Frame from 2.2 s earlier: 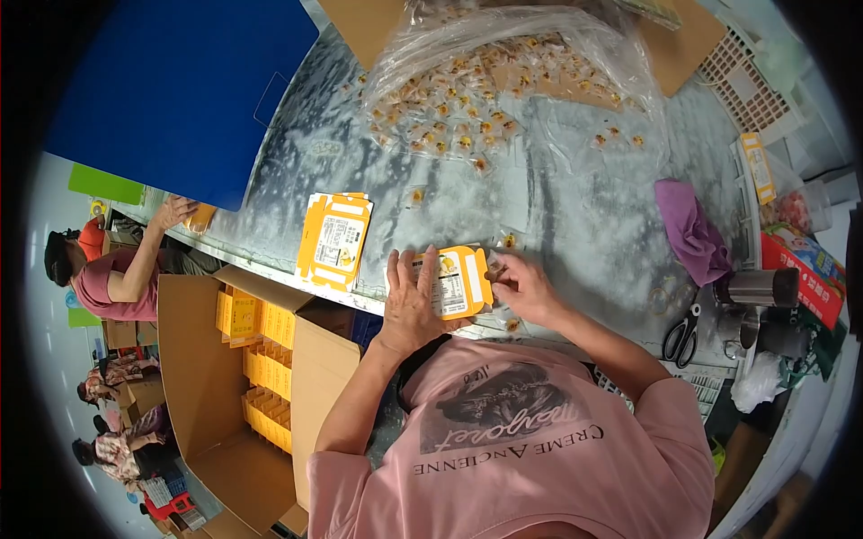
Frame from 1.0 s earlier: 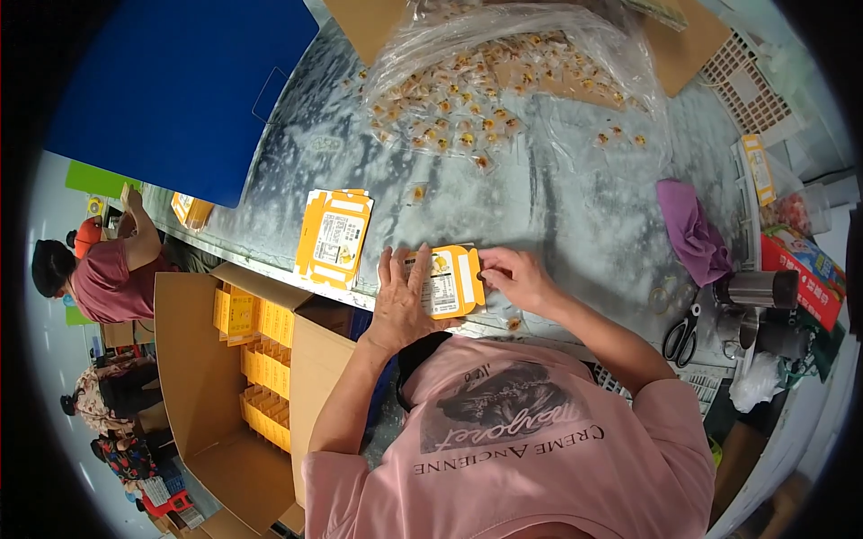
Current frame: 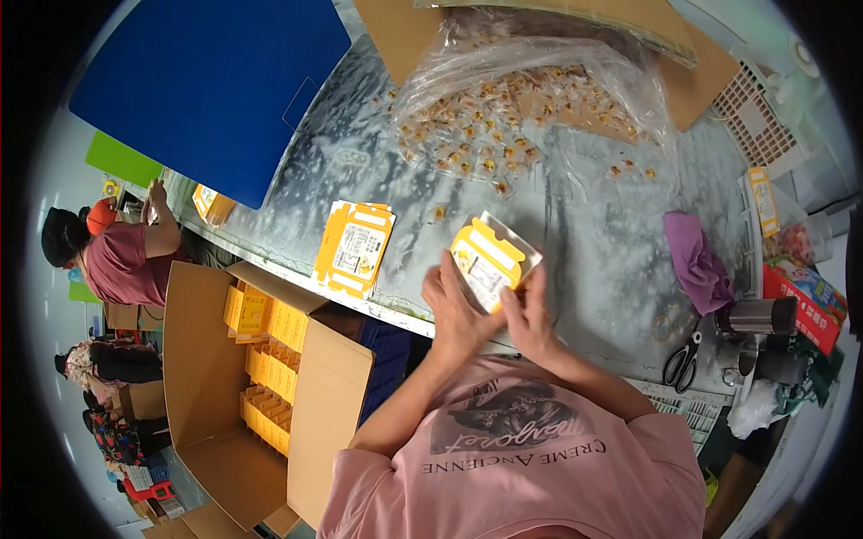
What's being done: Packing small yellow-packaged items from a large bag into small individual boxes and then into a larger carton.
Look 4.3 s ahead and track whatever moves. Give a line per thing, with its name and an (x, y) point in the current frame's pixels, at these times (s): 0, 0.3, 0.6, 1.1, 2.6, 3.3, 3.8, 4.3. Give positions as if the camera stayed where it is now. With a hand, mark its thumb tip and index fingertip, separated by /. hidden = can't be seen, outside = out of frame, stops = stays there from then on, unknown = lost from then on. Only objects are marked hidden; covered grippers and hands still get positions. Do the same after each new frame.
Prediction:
small yellow box: (491, 263) (500, 298) (501, 322) (502, 318) (259, 316) stops
small yellow box: (355, 248) (355, 248) (355, 248) (355, 248) (355, 248) (365, 238) (462, 337) (468, 347)
left hand: (509, 305)/(442, 253) (490, 304)/(459, 265) (474, 307)/(469, 305) (472, 307)/(472, 296) (281, 276)/(263, 263) (330, 240)/(322, 237) (416, 302)/(421, 302) (464, 334)/(438, 318)
right hand: (503, 294)/(534, 251) (533, 290)/(536, 253) (527, 299)/(521, 292) (519, 317)/(520, 291) (395, 297)/(381, 266) (389, 282)/(384, 250) (490, 289)/(473, 291) (488, 329)/(476, 315)

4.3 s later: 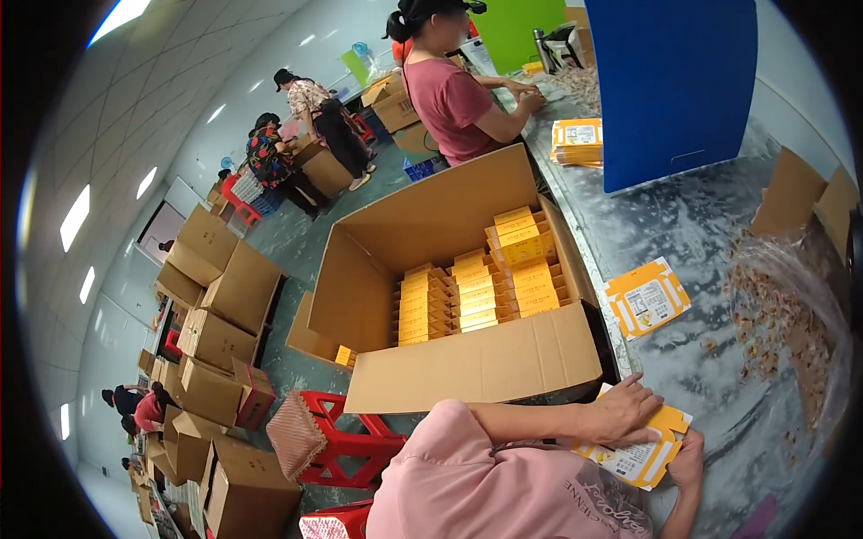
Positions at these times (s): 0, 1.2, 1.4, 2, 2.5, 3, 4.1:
small yellow box: (636, 439) (644, 422) (660, 433) (655, 412) (662, 409) (661, 413) (645, 393)
left hand: (656, 431)/(656, 404) (657, 386)/(647, 394) (664, 386)/(664, 388) (649, 385)/(650, 382) (633, 433)/(680, 398) (640, 434)/(694, 400) (618, 422)/(659, 359)
right hand: (656, 443)/(660, 427) (686, 418)/(678, 414) (706, 415)/(704, 402) (702, 409)/(723, 389) (703, 361)/(720, 331) (746, 448)/(768, 433) (735, 416)/(741, 397)

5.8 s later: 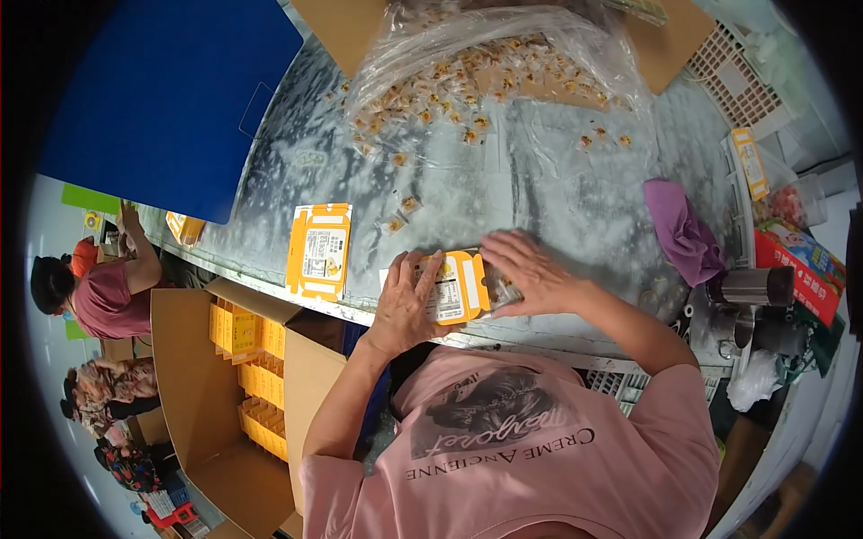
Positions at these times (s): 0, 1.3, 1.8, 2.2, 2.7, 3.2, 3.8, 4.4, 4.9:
small yellow box: (444, 287) (459, 265) (480, 315) (486, 325) (449, 306) (232, 368) (241, 334) (247, 336) (247, 336)
small yellow box: (320, 251) (320, 251) (320, 251) (320, 251) (320, 251) (320, 251) (320, 251) (320, 245) (409, 317)
left hand: (453, 324)/(440, 253) (483, 305)/(405, 259) (448, 309)/(445, 305) (459, 314)/(455, 309) (408, 339)/(416, 303) (246, 377)/(223, 373) (252, 329)/(228, 326) (295, 242)/(286, 244) (359, 296)/(354, 298)
right hand: (499, 313)/(485, 250) (472, 306)/(503, 245) (510, 294)/(497, 290) (506, 315)/(496, 303) (469, 250)/(457, 266) (378, 272)/(378, 287) (362, 276)/(347, 256) (365, 294)/(351, 265) (435, 273)/(427, 281)

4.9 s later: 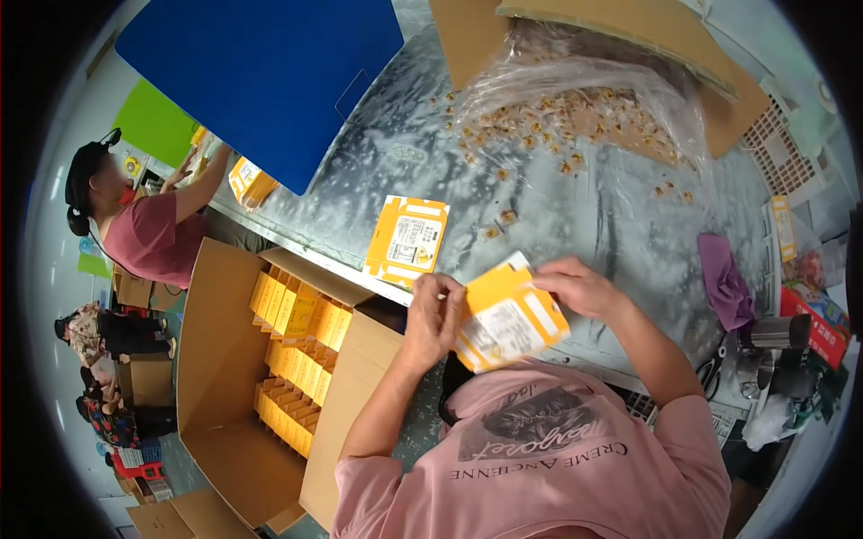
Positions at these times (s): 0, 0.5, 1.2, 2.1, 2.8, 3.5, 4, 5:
small yellow box: (507, 317) (542, 355) (526, 329) (492, 322) (508, 284) (519, 284) (519, 288) (517, 277)
bunch of small yellow packets: hidden hidden hidden hidden (577, 247) (577, 247) (577, 247) (568, 294)
left hand: (458, 290)/(452, 290) (540, 351)/(515, 316) (501, 313)/(490, 297) (454, 316)/(460, 310) (466, 288)/(455, 280) (537, 338)/(526, 274) (528, 346)/(526, 272) (521, 319)/(515, 246)
right hand: (533, 282)/(523, 289) (554, 339)/(547, 326) (550, 310)/(546, 294) (504, 234)/(522, 181) (562, 190)/(561, 173) (539, 157)/(547, 139) (543, 174)/(548, 165) (571, 325)/(575, 252)

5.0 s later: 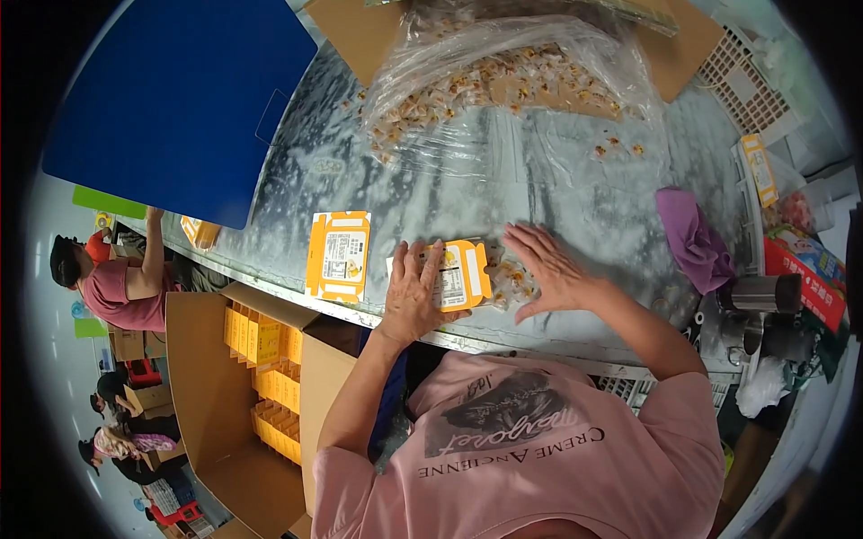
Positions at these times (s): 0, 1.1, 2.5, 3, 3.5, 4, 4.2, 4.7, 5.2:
small yellow box: (445, 276) (461, 279) (494, 336) (472, 318) (252, 381) (258, 342) (254, 336) (273, 345) (273, 345)
small yellow box: (338, 256) (338, 256) (338, 256) (338, 256) (338, 256) (338, 256) (338, 256) (360, 256) (445, 337)
left hand: (463, 314)/(439, 243) (477, 316)/(452, 246) (468, 327)/(466, 323) (443, 347)/(454, 314) (270, 387)/(244, 376) (284, 340)/(261, 329) (276, 319)/(251, 311) (332, 252)/(330, 254) (404, 302)/(404, 304)
right hand: (517, 313)/(507, 236) (517, 246)/(507, 241) (516, 327)/(510, 307) (487, 270)/(473, 268) (397, 293)/(397, 311) (430, 285)/(427, 277) (427, 253)/(426, 247) (394, 278)/(385, 257) (481, 285)/(467, 297)

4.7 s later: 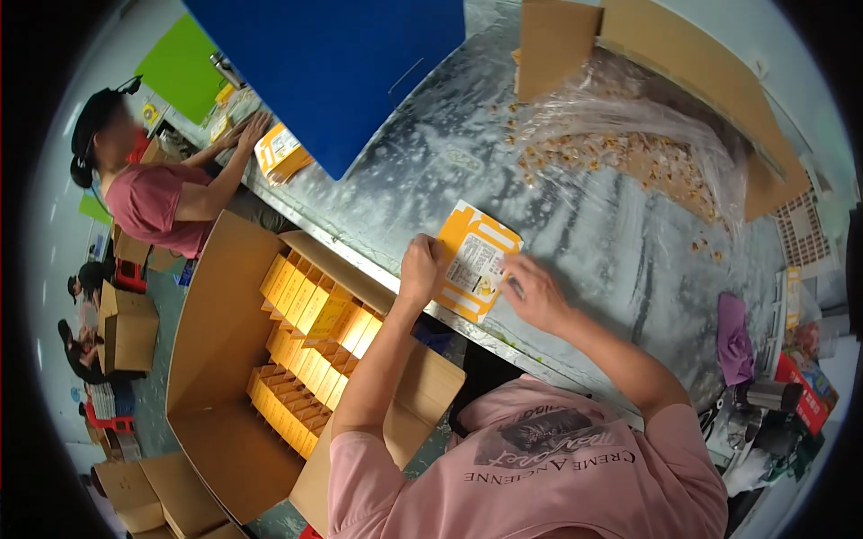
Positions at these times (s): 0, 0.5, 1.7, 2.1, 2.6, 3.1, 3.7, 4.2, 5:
small yellow box: (473, 261) (562, 366) (611, 393) (591, 327) (576, 356) (545, 316) (543, 306) (554, 322) (541, 318)
bunch of small yellow packets: hidden hidden hidden hidden hidden hidden hidden (616, 246) (610, 288)
left hand: (439, 245)/(433, 246) (530, 323)/(524, 325) (593, 398)/(579, 349) (566, 326)/(555, 296) (541, 323)/(536, 328) (508, 297)/(507, 293) (534, 363)/(523, 287) (537, 365)/(565, 288) (540, 354)/(521, 284)
right hand: (500, 295)/(496, 271) (601, 329)/(586, 335) (607, 359)/(596, 348) (615, 325)/(634, 288) (597, 332)/(595, 330) (637, 246)/(639, 236) (610, 124)/(615, 112) (607, 277)/(625, 237) (609, 347)/(618, 326)

